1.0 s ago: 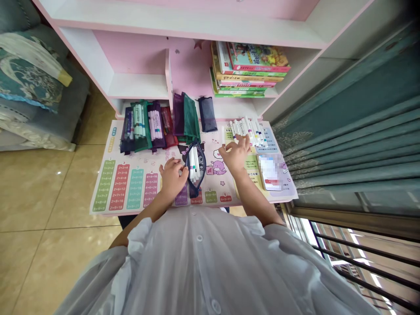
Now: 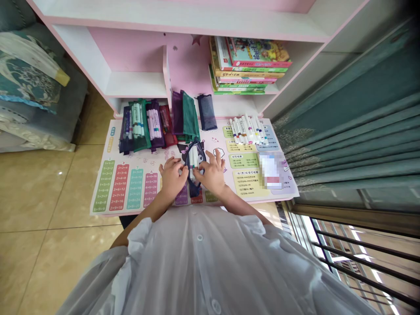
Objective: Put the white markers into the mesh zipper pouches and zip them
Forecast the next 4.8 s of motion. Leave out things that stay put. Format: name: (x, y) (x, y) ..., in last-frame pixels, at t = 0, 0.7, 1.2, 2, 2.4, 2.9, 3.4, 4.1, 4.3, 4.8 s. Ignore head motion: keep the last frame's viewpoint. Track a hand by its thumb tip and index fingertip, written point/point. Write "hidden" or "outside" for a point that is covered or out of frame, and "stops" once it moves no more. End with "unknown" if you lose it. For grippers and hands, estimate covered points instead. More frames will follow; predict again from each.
white marker: (232, 128) (232, 128) (230, 132) (198, 160) (194, 159) (195, 162) (195, 162) (195, 162) (195, 162) hidden
white marker: (236, 127) (236, 127) (236, 127) (236, 127) (236, 127) (236, 127) (236, 128) (218, 146) (204, 154) (195, 158)
right hand: (196, 168)/(199, 172) (232, 140)/(235, 140) (231, 142)/(231, 143) (202, 171)/(205, 175) (196, 172)/(198, 175) (216, 148)/(218, 151) (238, 138)/(241, 139) (223, 154)/(225, 159) (209, 169)/(211, 174) (195, 172)/(197, 176)

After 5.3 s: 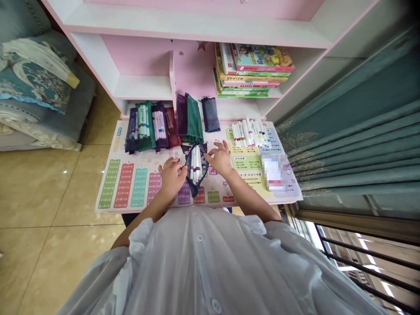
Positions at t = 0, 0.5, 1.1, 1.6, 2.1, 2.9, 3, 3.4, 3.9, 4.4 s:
dark blue mesh zipper pouch: (196, 167) (198, 166) (201, 170) (199, 170) (198, 169) (203, 175) stops
left hand: (184, 167)/(185, 172) (190, 182)/(183, 181) (178, 181)/(179, 183) (176, 178)/(178, 179) (178, 178)/(178, 179) (177, 178)/(178, 179) (177, 177)/(178, 179) (180, 177)/(179, 178) stops
right hand: (206, 154)/(207, 158) (211, 158)/(210, 164) (215, 168)/(215, 175) (186, 182)/(190, 179) (180, 180)/(184, 181) (185, 178)/(185, 183) (186, 177)/(186, 182) (187, 175)/(187, 179) (190, 174)/(190, 178) (193, 174)/(192, 178)

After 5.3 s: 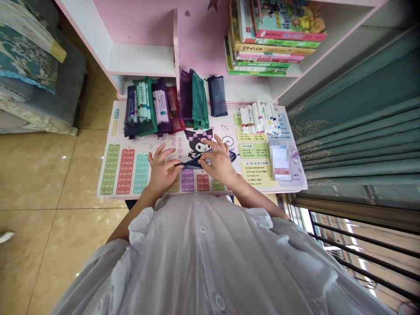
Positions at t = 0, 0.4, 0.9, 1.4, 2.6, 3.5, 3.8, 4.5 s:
left hand: (183, 164)/(180, 166) (182, 164)/(180, 165) (182, 164)/(180, 165) (181, 163)/(178, 165) (180, 162)/(176, 164) (178, 162)/(175, 164) (177, 162)/(174, 163) (174, 162)/(171, 163)
right hand: (201, 160)/(201, 165) (202, 160)/(202, 165) (204, 160)/(204, 165) (208, 159)/(209, 165) (214, 157)/(214, 162) (218, 156)/(218, 161) (221, 155)/(220, 160) (226, 153)/(226, 158)

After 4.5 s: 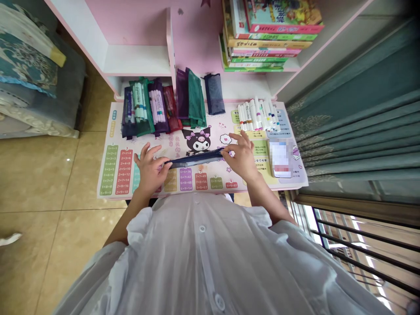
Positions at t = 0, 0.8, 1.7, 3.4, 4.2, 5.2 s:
dark blue mesh zipper pouch: (197, 158) (196, 158) (202, 161) (155, 103) (161, 102) (167, 101)
left hand: (172, 161)/(169, 163) (168, 161)/(166, 163) (176, 170)/(172, 172) (157, 127)/(153, 109) (172, 131)/(157, 109) (194, 124)/(196, 120)
right hand: (223, 152)/(223, 156) (230, 149)/(230, 153) (219, 160)/(221, 166) (159, 106)/(162, 112) (160, 105)/(165, 97) (220, 125)/(219, 122)

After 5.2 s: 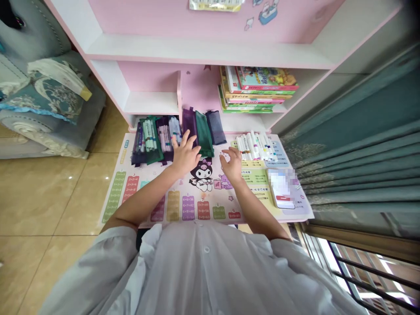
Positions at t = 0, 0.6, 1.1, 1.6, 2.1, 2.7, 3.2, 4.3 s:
green mesh zipper pouch: (203, 133) (202, 130) (202, 126) (209, 145) (213, 185) stops
left hand: (199, 154)/(200, 150) (214, 154)/(208, 147) (211, 148)/(213, 150) (192, 151)/(192, 153) (185, 188)/(188, 188) (187, 192)/(187, 191) (187, 193)/(188, 192) (191, 194)/(189, 195)
right hand: (222, 155)/(221, 152) (225, 162)/(223, 160) (226, 163)/(223, 160) (225, 164)/(225, 159) (199, 192)/(202, 185) (197, 189)/(198, 192) (189, 195)/(193, 191) (196, 191)/(196, 195)

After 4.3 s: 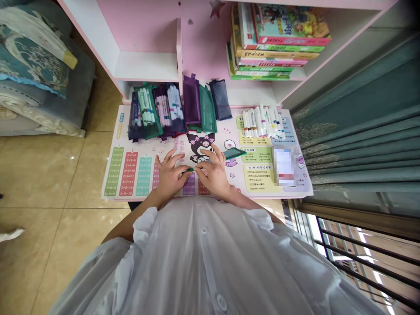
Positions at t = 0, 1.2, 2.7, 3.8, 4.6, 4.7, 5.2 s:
green mesh zipper pouch: (216, 161) (213, 160) (210, 161) (208, 160) stops
left hand: (191, 170)/(189, 171) (187, 168)/(185, 170) (182, 168)/(182, 169) (179, 168)/(177, 168) stops
right hand: (196, 167)/(196, 171) (204, 161)/(204, 166) (215, 158)/(214, 162) (229, 153)/(227, 158) (240, 150)/(239, 154) stops

